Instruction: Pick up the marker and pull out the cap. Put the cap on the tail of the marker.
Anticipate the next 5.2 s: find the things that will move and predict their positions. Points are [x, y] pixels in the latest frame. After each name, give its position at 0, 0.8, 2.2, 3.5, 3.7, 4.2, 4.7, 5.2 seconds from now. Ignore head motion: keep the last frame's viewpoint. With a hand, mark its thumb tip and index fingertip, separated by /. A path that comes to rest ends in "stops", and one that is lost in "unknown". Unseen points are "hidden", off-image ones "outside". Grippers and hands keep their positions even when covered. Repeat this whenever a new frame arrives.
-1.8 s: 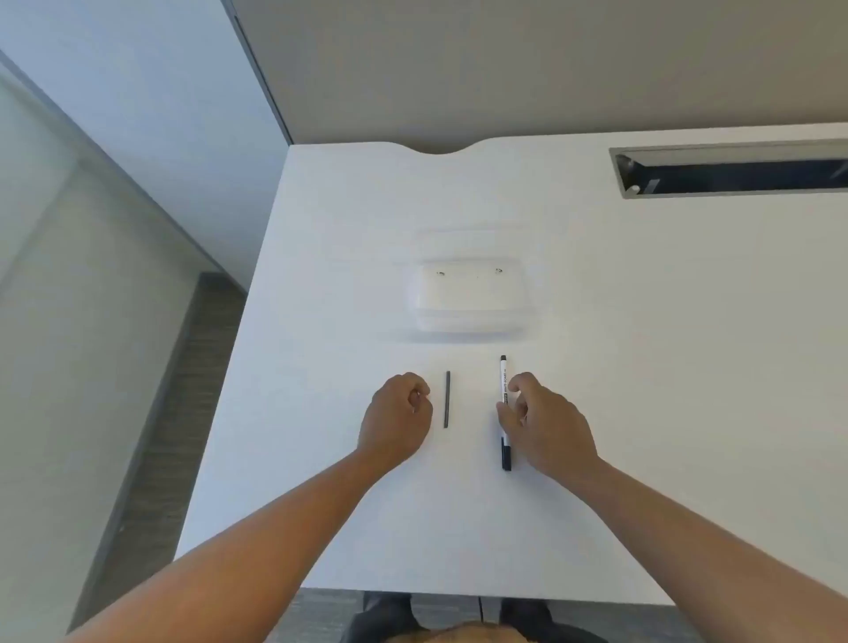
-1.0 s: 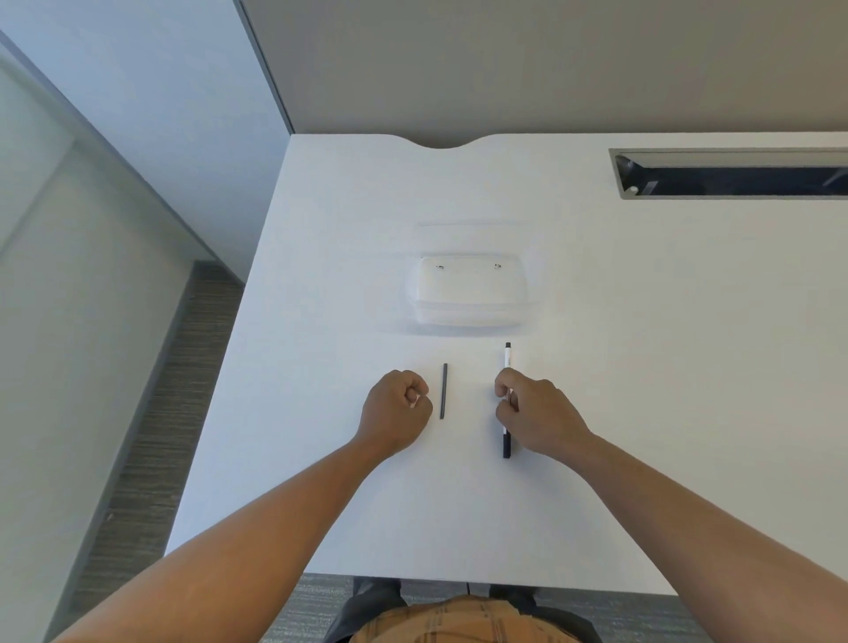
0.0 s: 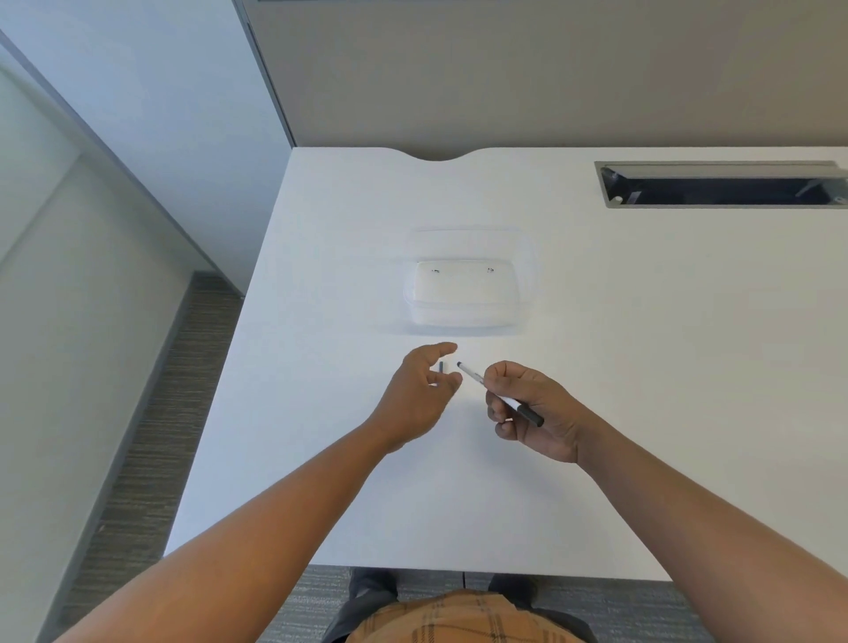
white marker with black cap: [500, 394] [479, 385] [512, 386] [516, 377] [519, 380] [517, 382] [477, 363] [467, 348]
left hand: [455, 371]/[456, 348] [441, 368]/[442, 371] [451, 381]/[435, 399] [460, 377]/[439, 389] [462, 379]/[443, 390] [461, 372]/[437, 386] [468, 359]/[470, 360] [456, 319]/[453, 333]
right hand: [482, 384]/[492, 388] [474, 377]/[465, 396] [464, 381]/[479, 398] [475, 378]/[491, 397] [478, 378]/[487, 395] [477, 380]/[484, 393] [475, 363]/[462, 353] [483, 373]/[471, 342]

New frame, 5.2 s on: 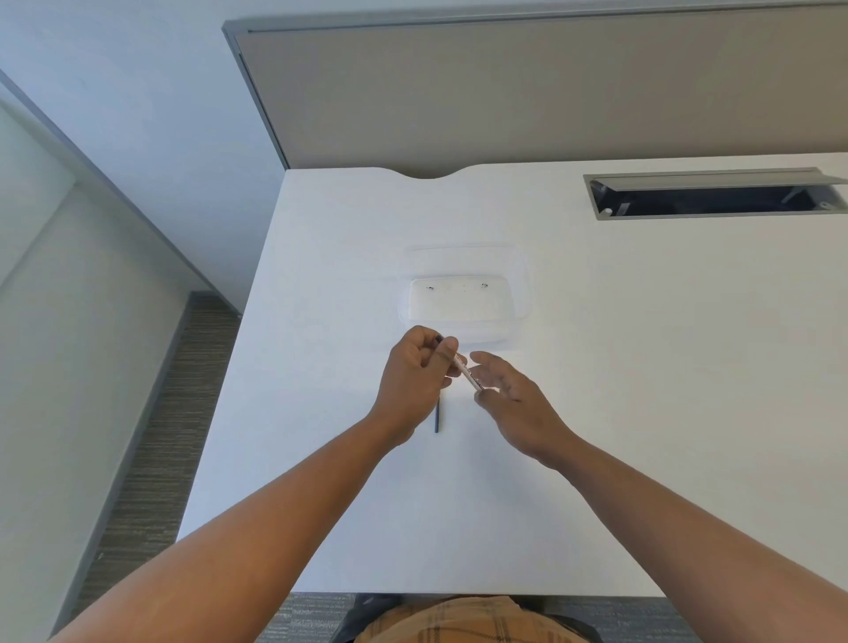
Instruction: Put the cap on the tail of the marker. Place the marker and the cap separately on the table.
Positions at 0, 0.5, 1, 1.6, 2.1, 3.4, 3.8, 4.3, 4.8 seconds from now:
white marker with black cap: [462, 367] [429, 386] [426, 386] [423, 385] [424, 392] [416, 398] stops
short black end plug: hidden hidden hidden hidden hidden [496, 395] [521, 382] stops
left hand: [450, 339]/[447, 353] [483, 381]/[480, 380] [476, 386]/[475, 388] [472, 387]/[473, 389] [477, 391]/[475, 400] [470, 396]/[471, 402] [467, 391]/[467, 400] stops
right hand: [479, 392]/[466, 360] [490, 357]/[484, 393] [482, 377]/[485, 400] [482, 382]/[484, 406] [486, 382]/[488, 407] [497, 396]/[495, 403] [528, 388]/[522, 393] [528, 395]/[532, 401] [521, 394]/[532, 403]

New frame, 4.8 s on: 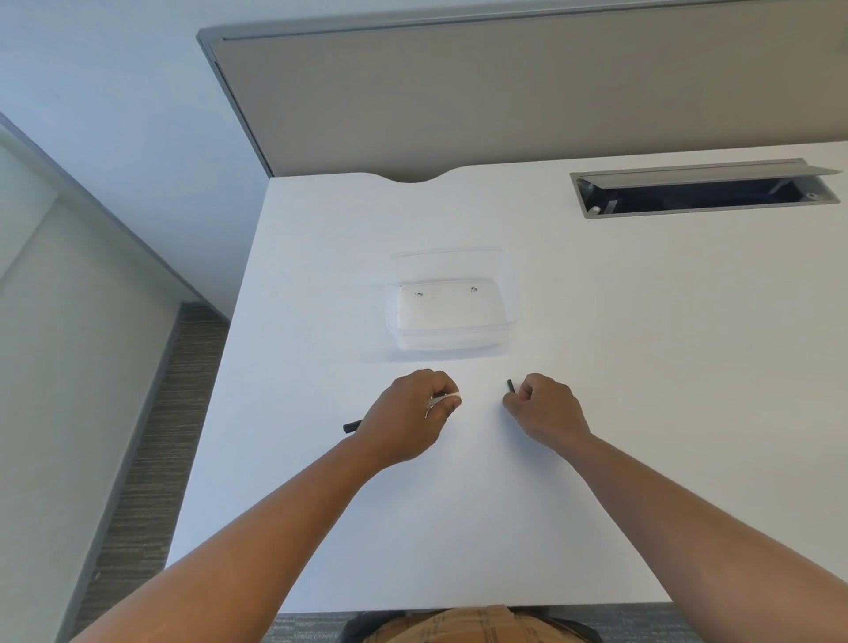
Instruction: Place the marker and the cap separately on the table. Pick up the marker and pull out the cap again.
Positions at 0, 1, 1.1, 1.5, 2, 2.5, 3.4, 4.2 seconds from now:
white marker with black cap: [403, 411] [438, 436] [456, 432] [493, 388] [505, 361] [486, 360] [474, 365] [479, 368]
left hand: [452, 397]/[454, 406] [449, 376]/[456, 377] [446, 374]/[452, 375] [442, 382]/[444, 382] [435, 398]/[438, 390] [412, 448]/[415, 382] [408, 456]/[416, 378] [471, 399]/[473, 401]
right hand: [514, 399]/[525, 408] [498, 400]/[499, 388] [477, 418]/[480, 397] [473, 392]/[475, 388] [482, 370]/[485, 372] [472, 368]/[477, 371] [465, 369]/[471, 381] [468, 376]/[477, 387]

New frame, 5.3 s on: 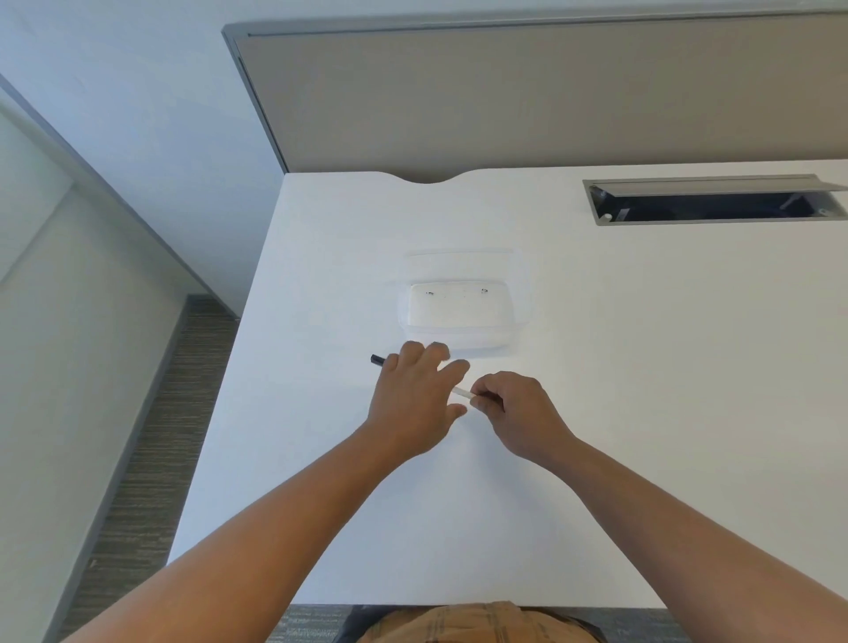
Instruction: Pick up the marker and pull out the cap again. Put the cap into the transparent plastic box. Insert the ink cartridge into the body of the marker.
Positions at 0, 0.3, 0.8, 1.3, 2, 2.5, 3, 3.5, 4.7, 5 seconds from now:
white marker with black cap: [424, 379] [417, 394] [412, 397] [410, 400] [416, 399] [406, 425] [407, 420] [408, 419] [405, 449] [408, 432]
thin dark ink cartridge: [437, 419] [437, 419] [437, 419] [437, 419] [437, 419] [437, 419] [437, 419] [437, 419] [445, 415] [457, 406]
thin dark ink cartridge: hidden hidden hidden [480, 397] [487, 356] [468, 304] [455, 323] hidden [463, 347] [463, 347]
left hand: [460, 404]/[456, 378] [439, 392]/[442, 404] [456, 396]/[449, 407] [458, 393]/[460, 398] [417, 384]/[423, 396] [405, 376]/[411, 384] [409, 369]/[411, 382] [409, 369]/[411, 381] [417, 411]/[410, 407] [420, 395]/[413, 390]
right hand: [477, 397]/[477, 407] [479, 398]/[474, 396] [474, 400]/[463, 404] [474, 401]/[464, 400] [492, 354]/[486, 354] [479, 305]/[470, 307] [472, 322]/[467, 320] [452, 307]/[462, 309] [443, 413]/[454, 421] [457, 405]/[463, 415]

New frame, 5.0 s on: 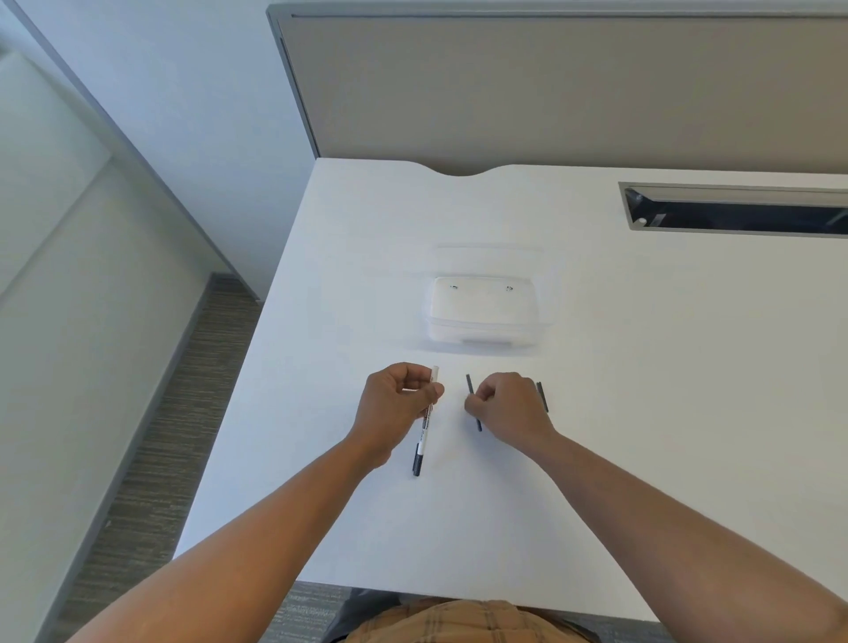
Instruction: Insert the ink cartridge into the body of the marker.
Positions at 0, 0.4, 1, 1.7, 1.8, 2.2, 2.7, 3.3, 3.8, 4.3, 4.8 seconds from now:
white marker with black cap: [425, 423] [423, 382] [431, 386] [434, 390] [435, 390] [435, 391] [435, 390] [430, 382] [427, 372] [423, 372] [417, 371]
thin dark ink cartridge: [474, 402] [489, 350] [480, 349] [459, 373] [461, 373] hidden hidden hidden hidden hidden hidden
short black end plug: [542, 396] hidden hidden hidden hidden hidden [542, 397] [517, 373] [485, 352] [479, 357] [485, 363]
left hand: [440, 387]/[433, 382] [444, 377]/[443, 372] [452, 381]/[451, 375] [455, 385]/[456, 378] [456, 385]/[457, 378] [455, 385]/[458, 378] [456, 385]/[460, 377] [450, 372]/[456, 368] [444, 360]/[453, 350] [445, 361]/[459, 352] [454, 367]/[469, 361]
right hand: [475, 401]/[481, 411] [491, 353]/[495, 357] [488, 352]/[488, 351] [478, 366]/[473, 358] [481, 365]/[476, 359] [501, 382]/[498, 380] [542, 411]/[549, 409] [523, 389]/[527, 393] [498, 363]/[492, 362] [494, 366]/[487, 362] [491, 367]/[481, 362]

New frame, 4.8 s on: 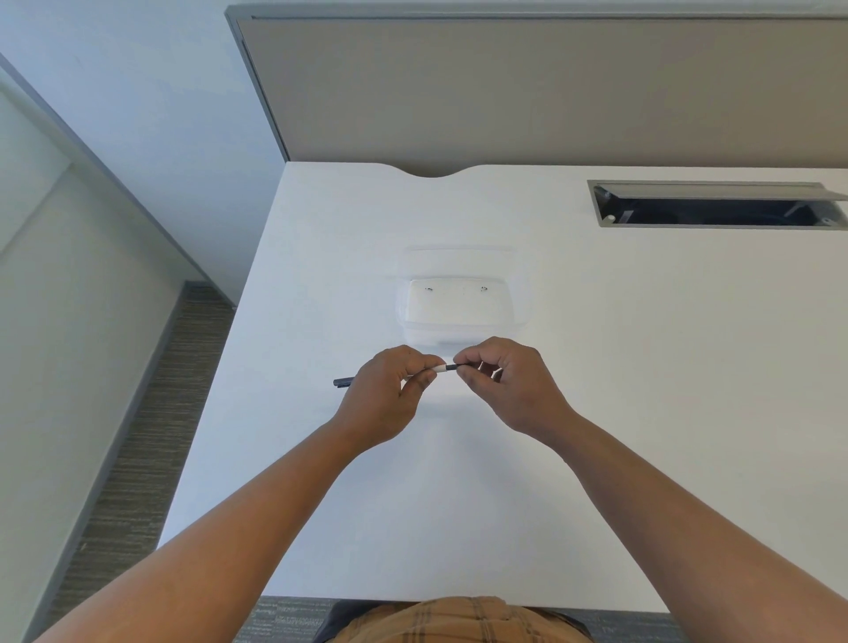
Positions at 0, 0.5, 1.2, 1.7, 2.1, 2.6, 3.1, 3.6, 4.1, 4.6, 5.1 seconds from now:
white marker with black cap: [391, 377] [393, 380] [398, 381] [401, 386] [400, 388] [403, 393] [408, 388] [410, 385] [415, 388] [431, 393] [436, 392]
left hand: [428, 371]/[443, 365] [432, 376]/[444, 373] [440, 380]/[453, 378] [445, 382]/[455, 385] [447, 378]/[453, 388] [452, 387]/[459, 397] [456, 379]/[461, 397] [459, 373]/[460, 396] [464, 377]/[467, 400] [465, 378]/[465, 406] [468, 382]/[472, 410]
right hand: [464, 370]/[455, 365] [459, 383]/[455, 377] [463, 372]/[461, 397] [463, 379]/[470, 402] [466, 382]/[462, 384] [464, 379]/[471, 411] [471, 385]/[476, 402] [473, 372]/[476, 396] [478, 365]/[477, 395] [484, 375]/[480, 386] [481, 370]/[479, 404]

